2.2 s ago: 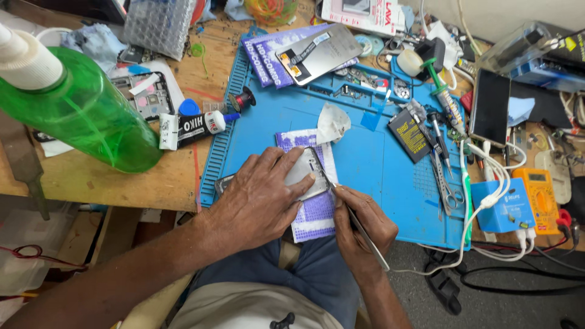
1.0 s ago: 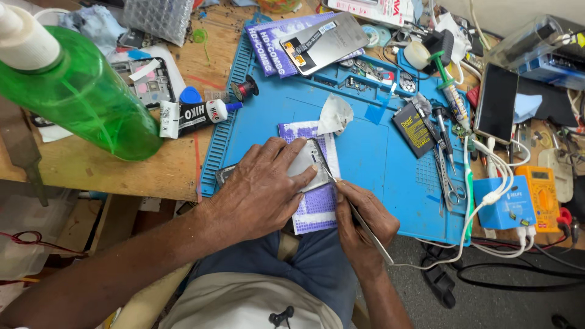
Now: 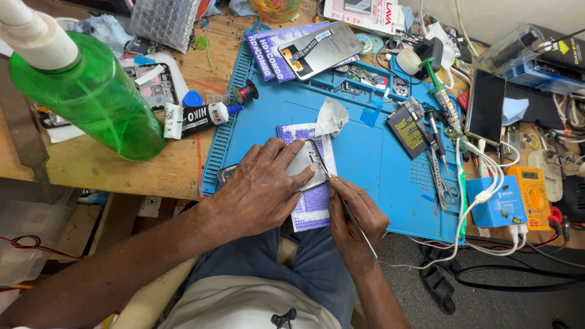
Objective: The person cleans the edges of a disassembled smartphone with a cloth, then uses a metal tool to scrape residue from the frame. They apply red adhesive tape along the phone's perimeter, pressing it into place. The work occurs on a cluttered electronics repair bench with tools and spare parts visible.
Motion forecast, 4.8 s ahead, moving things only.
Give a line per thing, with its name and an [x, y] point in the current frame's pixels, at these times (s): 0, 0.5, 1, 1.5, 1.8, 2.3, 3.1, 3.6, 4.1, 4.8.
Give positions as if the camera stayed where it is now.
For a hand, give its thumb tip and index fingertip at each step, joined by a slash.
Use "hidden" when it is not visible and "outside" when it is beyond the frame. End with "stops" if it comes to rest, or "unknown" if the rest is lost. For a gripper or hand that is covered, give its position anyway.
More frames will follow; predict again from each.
grey and black smartphone frame: [302, 163] [302, 164] [303, 162] [280, 179] [280, 179] [305, 177] [302, 161] stops
metal scalpel: [351, 217] [355, 217] [366, 220] [375, 263] [383, 260] [375, 220] [357, 214] [352, 218] stops
left hand: [297, 194]/[309, 169] [297, 194]/[310, 169] [303, 197]/[310, 167] [287, 238]/[271, 239] [284, 251]/[285, 237] [297, 202]/[313, 164] [303, 197]/[308, 163] stops
right hand: [333, 191]/[333, 177] [336, 190]/[337, 178] [347, 196]/[347, 183] [352, 245]/[348, 234] [354, 238]/[351, 225] [353, 199]/[353, 186] [334, 192]/[334, 178] stops

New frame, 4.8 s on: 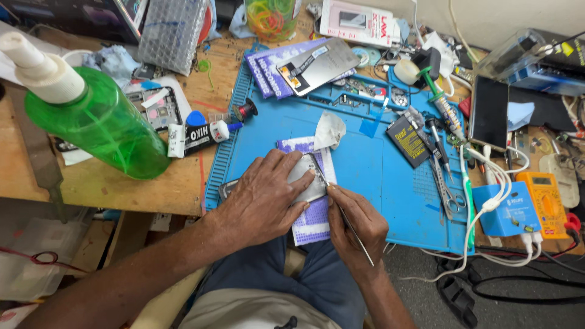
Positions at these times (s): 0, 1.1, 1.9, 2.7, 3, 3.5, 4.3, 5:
grey and black smartphone frame: [303, 171] [300, 168] [307, 175] [303, 183] stops
metal scalpel: [348, 225] [353, 224] hidden [383, 166] stops
crumpled white cloth: [329, 132] [329, 132] [330, 129] [319, 158] [317, 157] [317, 157] [328, 168] [318, 153]
right hand: [334, 201]/[333, 186] [335, 203]/[334, 190] [340, 142]/[342, 124] [330, 171]/[337, 171] [326, 166]/[333, 168] [324, 168]/[337, 171] [326, 172]/[340, 175] [320, 165]/[330, 165]

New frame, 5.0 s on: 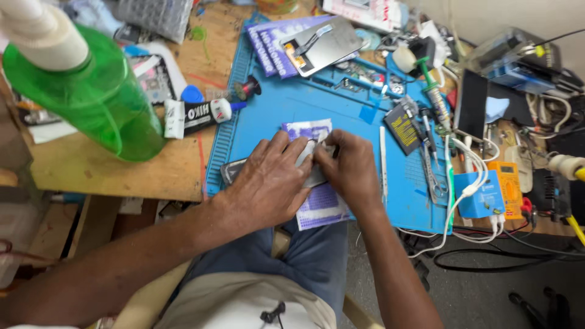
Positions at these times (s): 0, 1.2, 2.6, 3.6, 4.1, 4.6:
grey and black smartphone frame: [312, 176] [363, 287] [313, 156] [324, 160] stops
crumpled white cloth: [319, 143] [397, 166] [396, 156] stops
red adhesive tape roll: outside outside outside outside [257, 18] [325, 187]
left hand: [308, 196]/[308, 166] outside/[391, 258] [291, 191]/[297, 129] [270, 195]/[269, 162] [239, 170]/[226, 121] [284, 169]/[295, 153]
right hand: [321, 155]/[330, 156] [403, 183]/[402, 167] [309, 192]/[339, 138] outside [316, 39]/[326, 41] [336, 187]/[335, 159]

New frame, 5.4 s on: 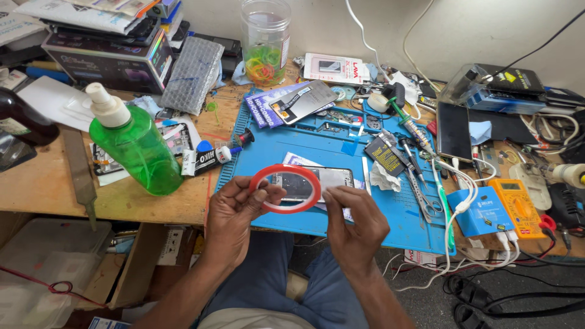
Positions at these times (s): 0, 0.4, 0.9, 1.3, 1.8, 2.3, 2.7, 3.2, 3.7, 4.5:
red adhesive tape roll: [285, 188] [279, 197] [267, 214] [257, 229] [250, 239] [250, 230] [253, 228] [256, 223] [256, 222] [266, 211]
left hand: [264, 192]/[265, 185] [258, 194]/[263, 188] [223, 201]/[243, 206] [232, 215]/[247, 235] [211, 219]/[236, 238] [211, 216]/[234, 225] [244, 206]/[260, 213] [233, 203]/[245, 200] [248, 207]/[257, 208] [250, 202]/[258, 194]
right hand: [328, 198]/[334, 195] [325, 216]/[327, 196] [286, 220]/[276, 224] [283, 235]/[271, 242] [269, 260]/[261, 270] [272, 259]/[263, 267] [279, 250]/[275, 244] [277, 242]/[275, 242] [283, 241]/[282, 231] [289, 227]/[289, 215]

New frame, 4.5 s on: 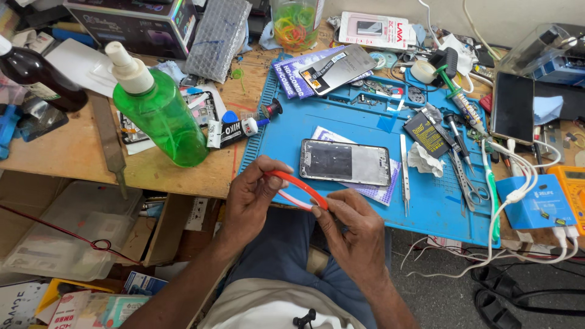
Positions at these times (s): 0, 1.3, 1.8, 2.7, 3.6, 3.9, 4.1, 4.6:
red adhesive tape roll: [297, 191] [298, 193] [300, 195] [305, 182] [302, 175] hidden hidden hidden
left hand: [277, 179]/[285, 172] [287, 187]/[292, 179] [289, 187]/[293, 181] [297, 193]/[303, 183] [294, 190]/[313, 175] [308, 145]/[312, 140] [302, 130]/[311, 128] [302, 130]/[303, 133]
right hand: [316, 207]/[316, 195] [344, 201]/[342, 187] [326, 205]/[326, 191] [345, 189]/[332, 187] [340, 182]/[346, 164] [376, 145]/[383, 132] [390, 141]/[399, 129] [387, 145]/[392, 134]

